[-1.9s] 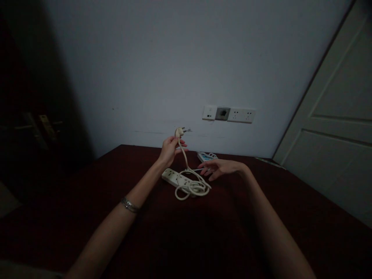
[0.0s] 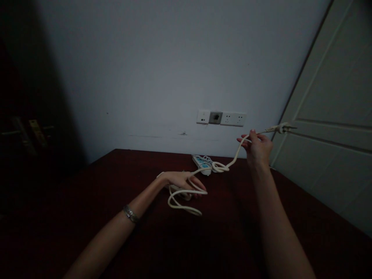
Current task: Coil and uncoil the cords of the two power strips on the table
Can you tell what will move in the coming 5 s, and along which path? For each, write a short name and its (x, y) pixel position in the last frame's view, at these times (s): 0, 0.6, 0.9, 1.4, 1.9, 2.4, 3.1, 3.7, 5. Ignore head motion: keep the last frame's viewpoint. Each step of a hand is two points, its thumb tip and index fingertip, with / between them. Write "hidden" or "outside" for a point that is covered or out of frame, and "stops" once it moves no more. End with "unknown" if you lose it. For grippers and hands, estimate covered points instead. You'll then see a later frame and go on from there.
left hand: (196, 196)/(206, 193) (214, 189)/(223, 177) (207, 193)/(214, 184) (211, 196)/(214, 185) (211, 182)/(215, 174) (198, 153)/(200, 151) (203, 166)/(201, 157) (207, 177)/(203, 166) (206, 181)/(206, 176)
right hand: (251, 127)/(253, 136) (240, 126)/(241, 133) (258, 130)/(249, 133) (268, 126)/(260, 131) (243, 121)/(238, 130) (234, 141)/(236, 142) (238, 131)/(232, 134) (221, 132)/(214, 138) (223, 128)/(217, 137)

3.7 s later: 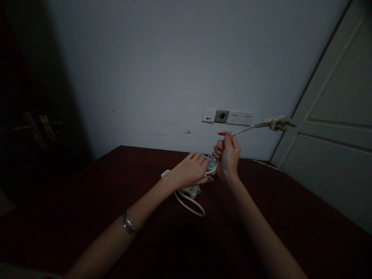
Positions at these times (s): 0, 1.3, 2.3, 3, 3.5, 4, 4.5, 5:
left hand: (211, 177)/(208, 166) (212, 181)/(210, 175) (211, 177)/(209, 162) (209, 184)/(208, 168) (218, 195)/(218, 173) (215, 183)/(211, 165) (214, 180)/(212, 159) (205, 167)/(204, 150)
right hand: (228, 131)/(220, 137) (230, 127)/(223, 136) (210, 134)/(206, 139) (248, 123)/(239, 132) (241, 126)/(233, 137) (258, 129)/(252, 136) (241, 127)/(238, 135) (208, 136)/(208, 140)

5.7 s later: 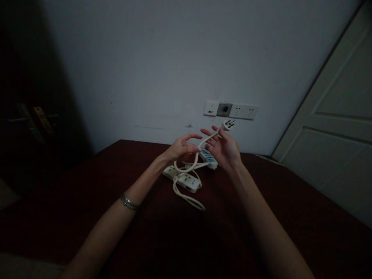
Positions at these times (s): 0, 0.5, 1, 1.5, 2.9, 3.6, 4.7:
left hand: (201, 149)/(203, 138) (203, 154)/(203, 140) (203, 153)/(200, 137) (204, 154)/(201, 135) (194, 141)/(194, 140) (193, 145)/(195, 148) (190, 159)/(194, 159)
right hand: (219, 126)/(213, 129) (207, 132)/(204, 135) (203, 138)/(202, 127) (196, 144)/(194, 142) (197, 146)/(197, 150) (198, 155)/(202, 159) (200, 146)/(202, 146)

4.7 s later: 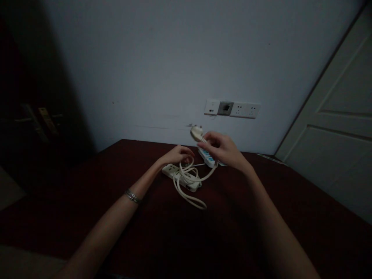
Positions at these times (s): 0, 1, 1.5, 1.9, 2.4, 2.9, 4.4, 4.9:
cream power strip with cord: (186, 177) (188, 180) (185, 177) (183, 177) (185, 178) (189, 188) (188, 180) (195, 184)
left hand: (189, 158)/(194, 158) (209, 174)/(214, 178) (199, 159)/(202, 166) (174, 131)/(172, 149) (192, 148)/(198, 159) (223, 196)/(226, 174) (198, 165)/(190, 162) (196, 178)/(189, 197)
right hand: (198, 145)/(200, 145) (277, 131)/(278, 137) (319, 150)/(317, 153) unknown

